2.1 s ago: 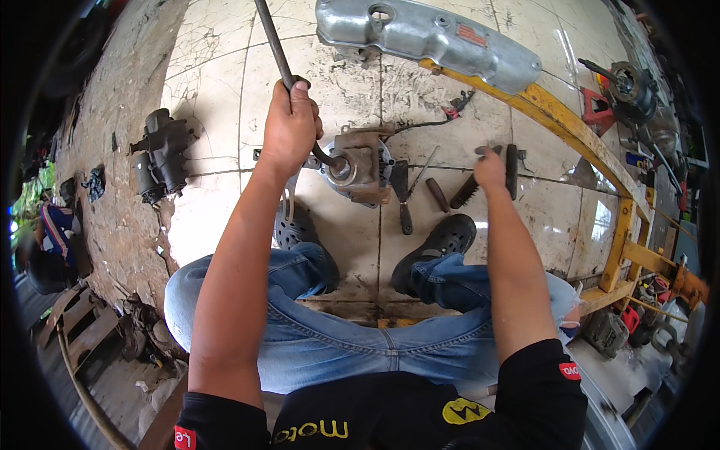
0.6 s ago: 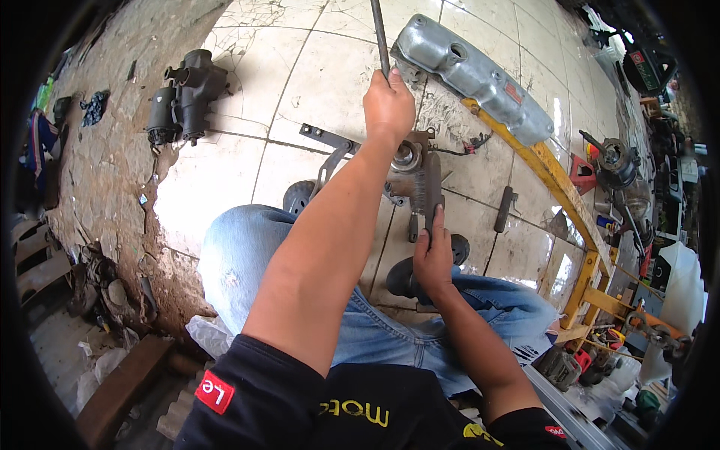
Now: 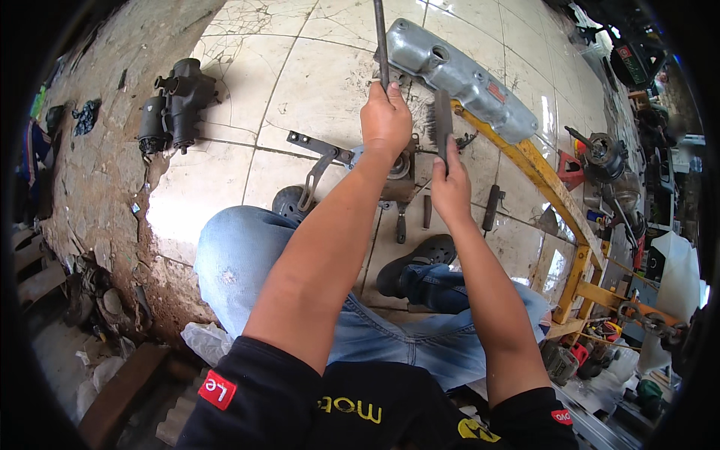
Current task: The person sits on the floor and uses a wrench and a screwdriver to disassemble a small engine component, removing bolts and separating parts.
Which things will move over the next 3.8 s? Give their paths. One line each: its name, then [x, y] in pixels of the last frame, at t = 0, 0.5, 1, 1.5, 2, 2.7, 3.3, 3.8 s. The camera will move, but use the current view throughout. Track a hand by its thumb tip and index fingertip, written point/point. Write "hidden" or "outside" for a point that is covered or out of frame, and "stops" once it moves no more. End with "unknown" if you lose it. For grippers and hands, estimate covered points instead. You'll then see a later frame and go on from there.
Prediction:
bent gear lever with metal housing: [399, 168] [395, 165] [395, 166] [387, 163] [381, 166] [388, 165] [387, 159] [382, 158]
wire brush: [442, 126] [420, 110] [417, 114] [425, 136] [406, 179] [405, 127] [433, 146] [401, 126]
left hand: [395, 83]/[391, 95] [387, 84]/[384, 98] [385, 84]/[382, 98] [371, 83]/[371, 96] [368, 82]/[370, 97] [375, 81]/[375, 94] [364, 65]/[375, 80] [368, 43]/[379, 64]
right hand: [436, 165]/[448, 141] [425, 151]/[435, 127] [419, 155]/[430, 130] [419, 182]/[433, 157] [410, 226]/[420, 191] [410, 170]/[420, 145] [435, 186]/[445, 161] [396, 185]/[406, 152]

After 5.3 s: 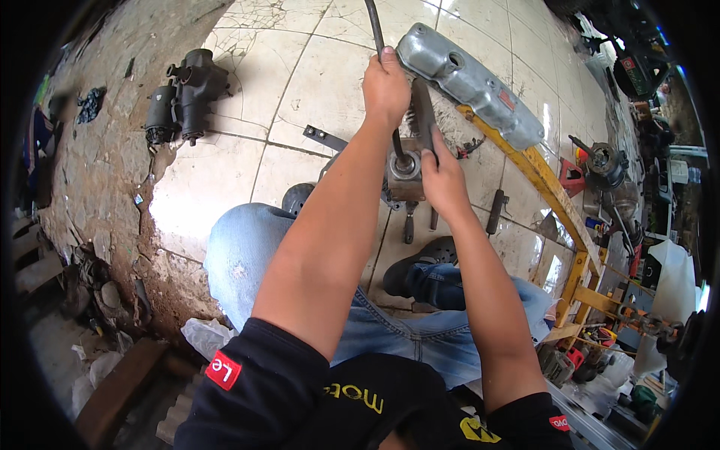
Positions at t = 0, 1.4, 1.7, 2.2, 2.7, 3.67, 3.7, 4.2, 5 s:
wire brush: [423, 115] [436, 169] [424, 128] [436, 135] [431, 128] [494, 198] [471, 198] [489, 194] [392, 179]
left hand: [387, 49]/[396, 67] [366, 53]/[376, 72] [365, 49]/[378, 70] [363, 50]/[377, 68] [368, 50]/[382, 69] [368, 48]/[377, 67] [367, 49]/[376, 68] [378, 53]/[387, 72] [389, 52]/[396, 70]
right hand: [428, 161]/[436, 134] [449, 202]/[448, 173] [440, 163]/[440, 139] [441, 174]/[450, 150] [432, 160]/[444, 138] [522, 222]/[513, 195] [505, 221]/[494, 193] [516, 218]/[505, 190] [435, 200]/[420, 171]

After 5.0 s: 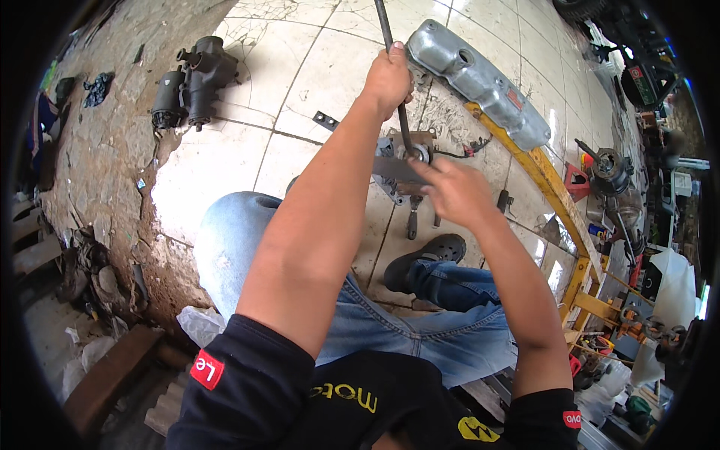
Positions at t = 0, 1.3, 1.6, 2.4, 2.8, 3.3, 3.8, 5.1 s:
bent gear lever with metal housing: [413, 151] [433, 169] [403, 155] [398, 157] [387, 150] [390, 149] [393, 153] [422, 152]
wire brush: [396, 170] [522, 185] [500, 181] [400, 144] [404, 162] [417, 170] [419, 167] [412, 162]
left hand: [397, 43]/[403, 62] [503, 90]/[486, 90] [485, 71]/[471, 100] [472, 84]/[456, 111] [456, 67]/[445, 98] [461, 70]/[448, 96] [463, 74]/[446, 101] [497, 107]/[469, 121]
right hand: [439, 193]/[424, 163] [533, 226]/[543, 197] [502, 222]/[509, 201] [411, 155]/[405, 137] [415, 196]/[419, 172] [426, 201]/[427, 174] [433, 199]/[433, 171] [411, 189]/[418, 165]

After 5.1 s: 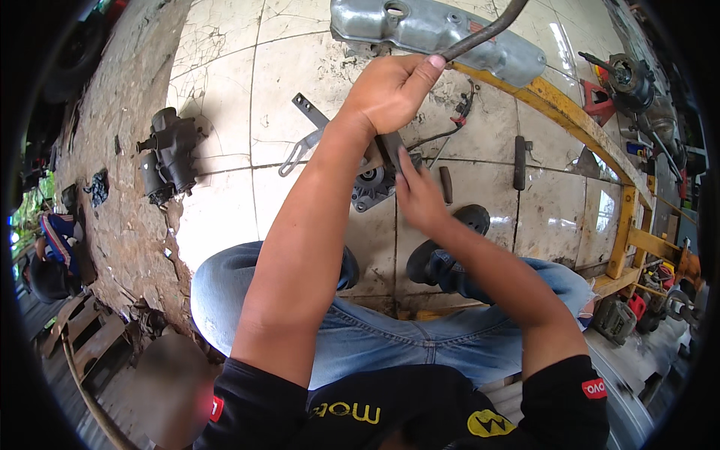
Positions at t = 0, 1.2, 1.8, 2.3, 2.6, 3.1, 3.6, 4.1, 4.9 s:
bent gear lever with metal housing: [372, 154] [363, 157] [364, 160] [361, 163] [346, 166] [367, 165] [388, 81] [404, 77] [358, 165]
wire brush: [393, 150] [383, 149] [402, 173] [462, 135] [438, 163] [387, 137] [393, 152] [396, 156] [393, 176]
left hand: [442, 60]/[425, 88] [408, 45]/[401, 73] [393, 45]/[389, 74] [404, 48]/[400, 76] [361, 77]/[359, 96] [369, 79]/[362, 107] [383, 81]/[371, 107] [397, 83]/[379, 108] [382, 76]/[382, 103]
right hand: [401, 180]/[402, 150] [400, 183]/[399, 151] [421, 213]/[416, 182] [469, 158]/[471, 145] [450, 190]/[452, 169] [399, 155]/[398, 134] [403, 169]/[402, 142] [403, 168]/[403, 138] [421, 209]/[420, 177]

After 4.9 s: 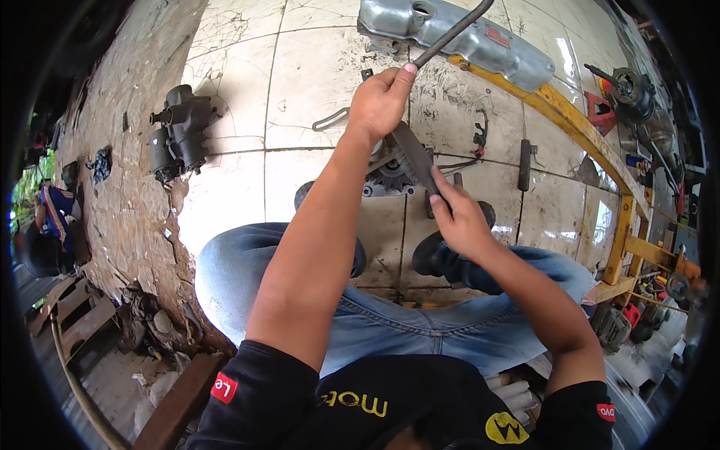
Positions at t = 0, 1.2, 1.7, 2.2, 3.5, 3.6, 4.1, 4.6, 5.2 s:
bent gear lever with metal housing: [380, 148] [399, 146] [388, 147] [374, 143] [348, 71] [351, 69] [384, 66] [378, 84] [373, 91]
wire brush: [416, 157] [472, 143] [510, 187] [515, 182] [491, 190] stops
alternator with bracket and cable: [390, 172] [390, 172] [390, 172] [390, 172] [397, 128] [395, 133] [410, 144] [417, 154] [417, 154]
left hand: [412, 66]/[406, 93] [422, 68]/[410, 93] [422, 63]/[417, 88] [439, 41]/[395, 67] outside outside outside/[302, 17] outside/[293, 42] outside/[293, 20]
right hand: [437, 195]/[438, 165] [504, 178]/[496, 145] [524, 206]/[525, 187] [496, 208]/[504, 188] [390, 172]/[378, 136] [395, 177]/[378, 147] [430, 167]/[407, 165] [464, 172]/[459, 149] [477, 182]/[480, 182]

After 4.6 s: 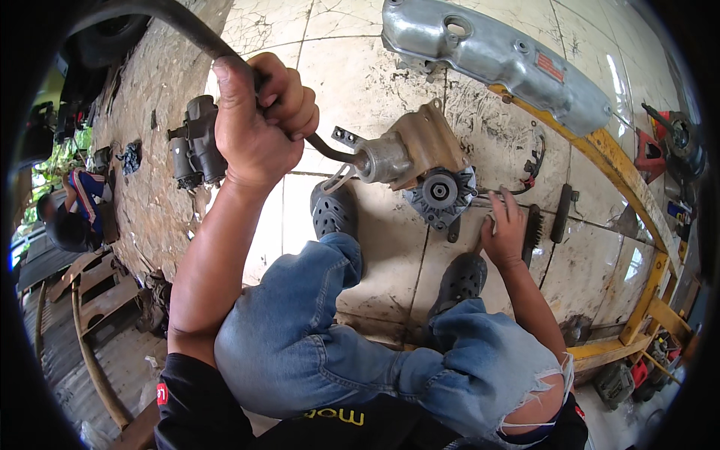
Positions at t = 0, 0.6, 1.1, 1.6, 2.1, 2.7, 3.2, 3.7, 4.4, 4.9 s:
bent gear lever with metal housing: [369, 161] [373, 155] [364, 165] [337, 209] [354, 209] [339, 198] [338, 194] [345, 198] [383, 203] [378, 188]
thin metal screwdriver: [481, 205] [481, 205] [500, 212] [507, 163] [452, 168] [471, 102] [417, 152] [459, 104] [456, 193] [435, 222]
left hand: [200, 67]/[264, 104] [227, 27]/[268, 67] [267, 11]/[302, 67] [281, 54]/[347, 104] [310, 46]/[368, 104] [301, 35]/[368, 84] [293, 38]/[360, 85] [311, 39]/[373, 90] [358, 20]/[395, 88] [339, 17]/[381, 84]
right hand: [491, 220]/[489, 195] [506, 225]/[510, 223] [515, 222]/[514, 214] [524, 137]/[511, 130] [449, 162]/[454, 161] [453, 101]/[462, 109] [420, 129]/[433, 143] [448, 102]/[459, 111] [439, 169]/[445, 168] [434, 195]/[440, 191]

